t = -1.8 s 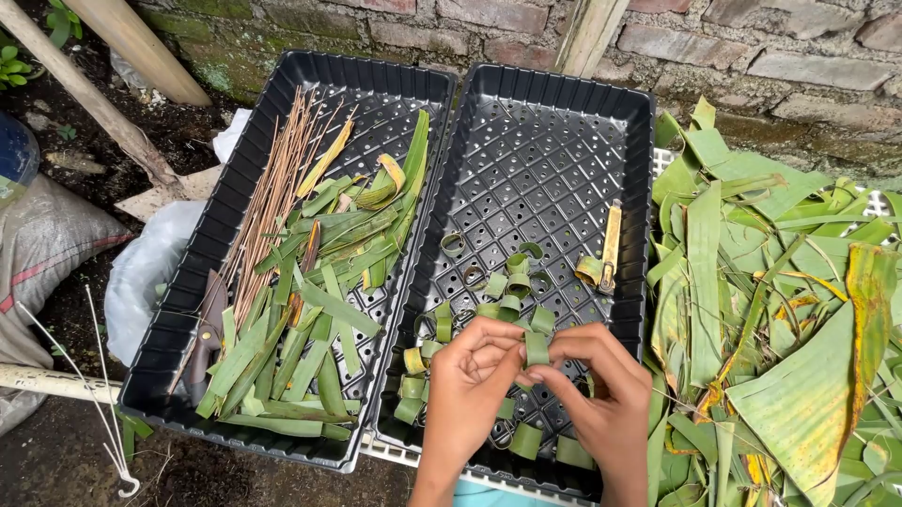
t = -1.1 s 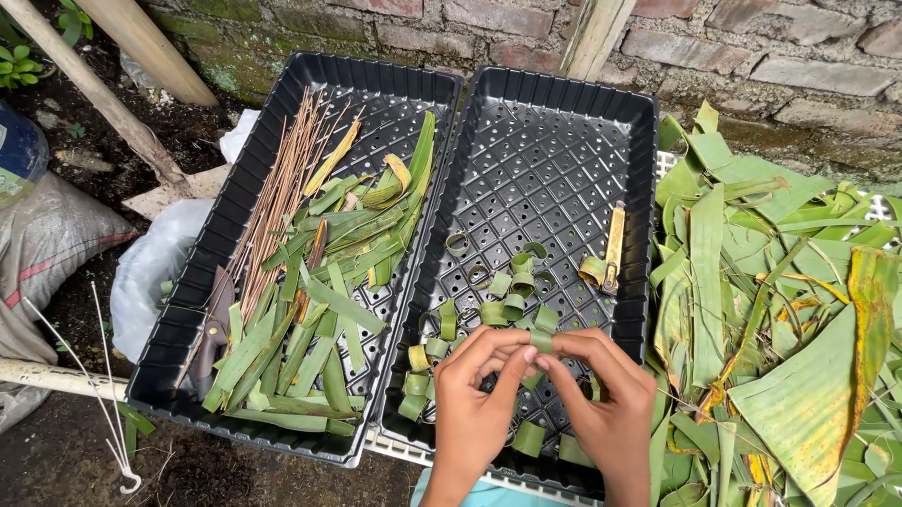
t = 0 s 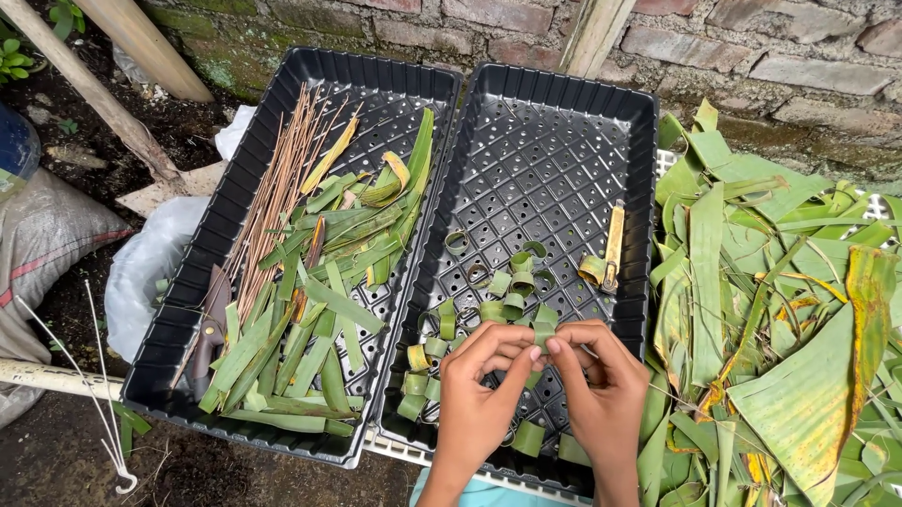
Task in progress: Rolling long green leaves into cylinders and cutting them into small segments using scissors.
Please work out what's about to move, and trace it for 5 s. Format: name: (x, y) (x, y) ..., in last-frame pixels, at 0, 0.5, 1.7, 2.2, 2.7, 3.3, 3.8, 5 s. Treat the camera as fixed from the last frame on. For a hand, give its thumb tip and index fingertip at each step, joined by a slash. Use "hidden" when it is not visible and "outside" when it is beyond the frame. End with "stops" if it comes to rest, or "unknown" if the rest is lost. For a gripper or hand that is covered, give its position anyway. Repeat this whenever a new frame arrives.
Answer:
small rolled green leaf ring: (544, 338) (530, 340) (544, 318) (545, 319) (539, 351) (532, 355) (534, 351) (521, 372)
thin wooden skewer: hidden (622, 374) hidden hidden hidden hidden hidden (588, 384)
left hand: (537, 349)/(541, 344) (530, 347)/(529, 340) (541, 327)/(542, 318) (542, 339)/(549, 332) (531, 347)/(541, 353) (527, 365)/(535, 356) (527, 362)/(528, 355) (494, 346)/(499, 347)
right hand: (553, 342)/(551, 347) (536, 358)/(537, 351) (565, 345)/(553, 339) (561, 345)/(568, 372) (566, 365)/(557, 372) (551, 370)/(550, 383) (545, 367)/(540, 377) (549, 380)/(543, 363)

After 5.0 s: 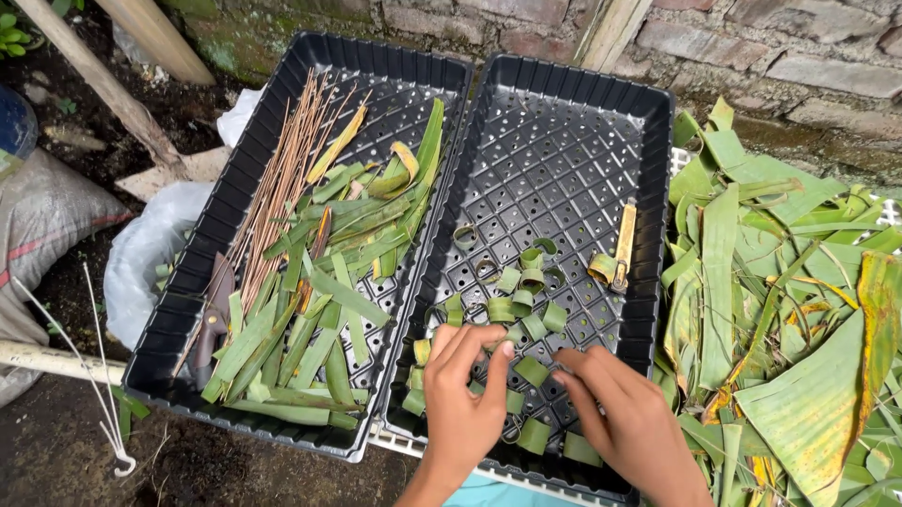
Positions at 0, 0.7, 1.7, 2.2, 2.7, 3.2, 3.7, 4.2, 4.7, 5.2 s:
thin wooden skewer: (599, 386) hidden (611, 410) stops
large split green banana leaf: (782, 187) (782, 187) (782, 187) (790, 169) (736, 133) (862, 108) (754, 238) (731, 196) (724, 205) (724, 210)
yellow utility knife: (624, 246) (624, 246) (624, 246) (624, 246) (624, 246) (624, 246) (624, 246) (624, 246) (623, 261) (622, 277)
left hand: (506, 345)/(510, 346) (534, 361)/(545, 357) (515, 292)/(521, 291) (704, 182)/(709, 192) (710, 142)/(714, 144) (766, 160)/(743, 159) (758, 267)/(747, 246) (703, 183)/(668, 177) (701, 197)/(670, 180) (705, 195)/(681, 174)
right hand: (561, 381)/(554, 364) (547, 370)/(535, 348) (697, 336)/(680, 335) (726, 166)/(744, 145) (769, 151)/(775, 155) outside (721, 304)/(734, 294) (676, 329)/(666, 317) (605, 282)/(613, 260) (606, 280)/(621, 264)

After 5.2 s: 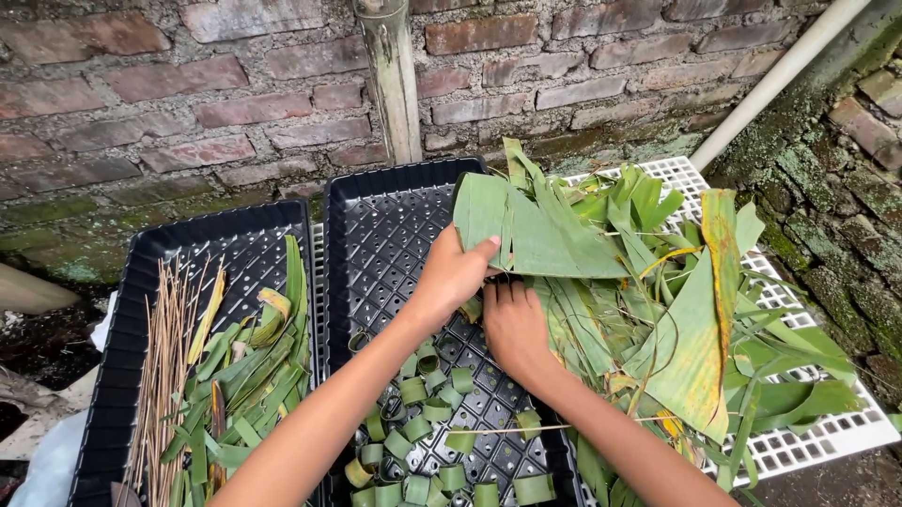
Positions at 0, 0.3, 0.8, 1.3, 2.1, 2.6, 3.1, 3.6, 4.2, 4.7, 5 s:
large split green banana leaf: (527, 232) (530, 229) (527, 236) (514, 236) (535, 219) (539, 211) (536, 209) (532, 215) (521, 217) (530, 189) (486, 88)
yellow utility knife: (492, 314) (493, 322) (511, 329) (618, 377) (678, 334) (656, 330) (664, 335) (662, 301) (622, 341) (628, 335) (603, 341)
left hand: (490, 238)/(478, 224) (496, 233)/(495, 227) (491, 241)/(492, 229) (451, 268)/(419, 251) (581, 263)/(606, 258) (610, 261)/(607, 255) (616, 235)/(613, 240) (625, 250)/(618, 247) (614, 211)/(616, 214) (540, 120)/(549, 120) (459, 6)/outside
right hand: (491, 317)/(494, 299) (520, 356)/(525, 351) (527, 347)/(533, 356) (651, 411)/(633, 415) (682, 367)/(677, 365) (655, 362)/(647, 363) (662, 359)/(654, 359) (663, 317)/(661, 328) (633, 364)/(625, 366) (641, 364)/(641, 381) (619, 364)/(626, 382)

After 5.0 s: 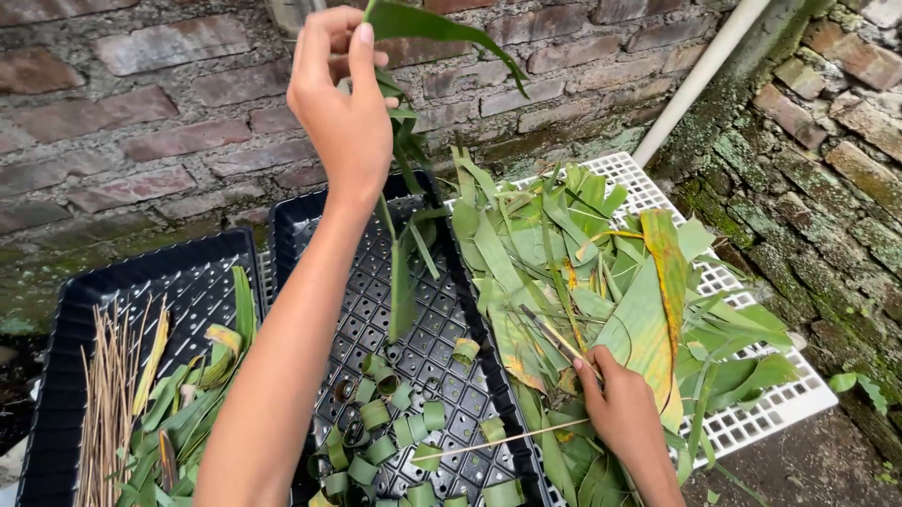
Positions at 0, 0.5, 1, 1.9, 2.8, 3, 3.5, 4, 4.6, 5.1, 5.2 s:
large split green banana leaf: (399, 113) (280, 181) (446, 333) (340, 423) (370, 466) (379, 474) (387, 478) (387, 480) stops
yellow utility knife: (561, 342) (559, 375) stops
left hand: (361, 35)/(370, 26) (158, 53)/(169, 58) (426, 288)/(438, 291) (139, 410)/(164, 425) (297, 386)/(305, 400) (401, 374)/(397, 346) (453, 370)/(438, 389) (460, 373)/(457, 376) (441, 369)/(443, 383) (458, 380)/(453, 381) (459, 382)/(452, 391)
right hand: (577, 363)/(586, 381) (575, 370)/(580, 361) (413, 338)/(410, 281) (567, 334)/(543, 334) (468, 372)/(459, 394) (463, 367)/(452, 381) (478, 376)/(486, 392) (479, 384)/(500, 393) (472, 380)/(498, 393) (474, 387)/(498, 393) (474, 388)/(500, 393)

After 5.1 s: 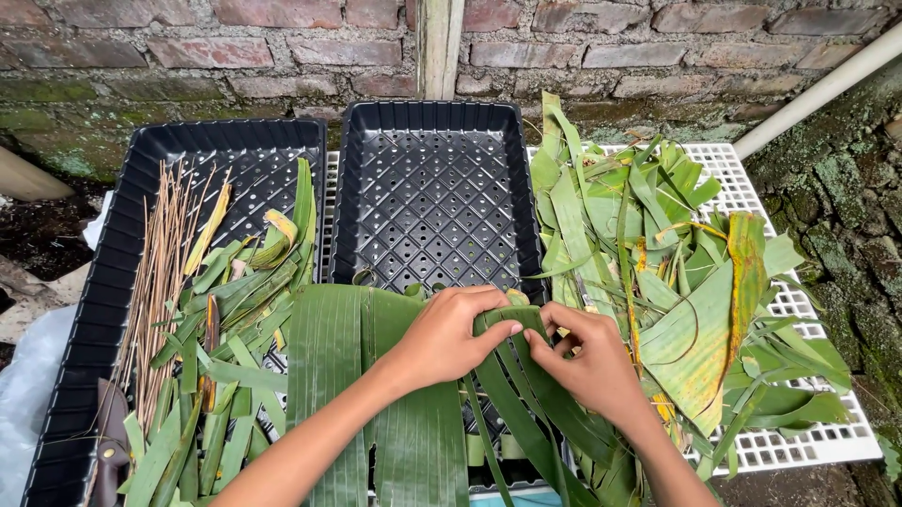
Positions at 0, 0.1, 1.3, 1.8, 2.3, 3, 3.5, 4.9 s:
large split green banana leaf: (420, 401) (419, 399) (392, 401) (416, 393) (417, 399) (412, 401) (411, 396) (440, 381)
long green leaf strip: (567, 406) (566, 406) (773, 339) (644, 349) hidden hidden hidden hidden
left hand: (519, 323)/(510, 323) (520, 326)/(508, 332) (442, 277)/(445, 298) (475, 289)/(486, 267) (469, 293)/(489, 262) (464, 305)/(463, 314) (468, 288)/(467, 307) (462, 284)/(464, 295)
right hand: (528, 335)/(554, 347) (528, 336)/(556, 348) (764, 332)/(749, 327) (643, 338)/(632, 331) (511, 312)/(499, 348) (506, 306)/(505, 342) (502, 317)/(514, 349) (525, 313)/(507, 333)

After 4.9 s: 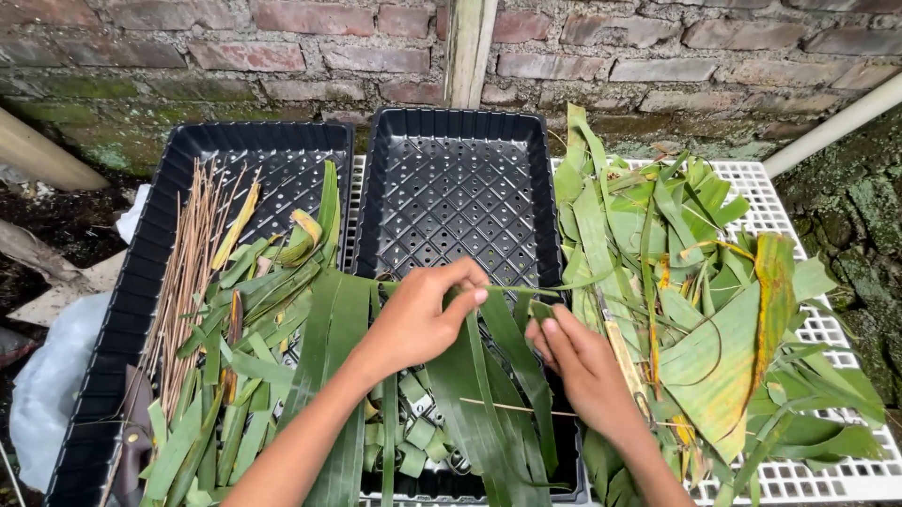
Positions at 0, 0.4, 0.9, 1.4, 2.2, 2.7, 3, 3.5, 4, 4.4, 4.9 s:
large split green banana leaf: (458, 387) (449, 392) (452, 395) (452, 396) (457, 401) (462, 402) (472, 402) (439, 367) (438, 355) (462, 358) (461, 364)
long green leaf strip: hidden hidden hidden hidden (547, 426) (557, 426) (568, 417) (581, 363) hidden hidden hidden
left hand: (485, 292)/(486, 303) (475, 295)/(479, 282) (484, 305)/(482, 315) (478, 306)/(477, 314) (482, 319)/(482, 320) (489, 324)/(481, 332) (490, 317)/(490, 331) (430, 273)/(443, 298) (433, 250)/(429, 272) (463, 262)/(455, 248) (469, 290)/(467, 278)
right hand: (546, 324)/(526, 343) (495, 321)/(487, 347) (522, 325)/(508, 345) (500, 320)/(495, 350) (497, 323)/(507, 361) (496, 321)/(524, 357) (515, 314)/(519, 344) (597, 330)/(590, 364) unknown

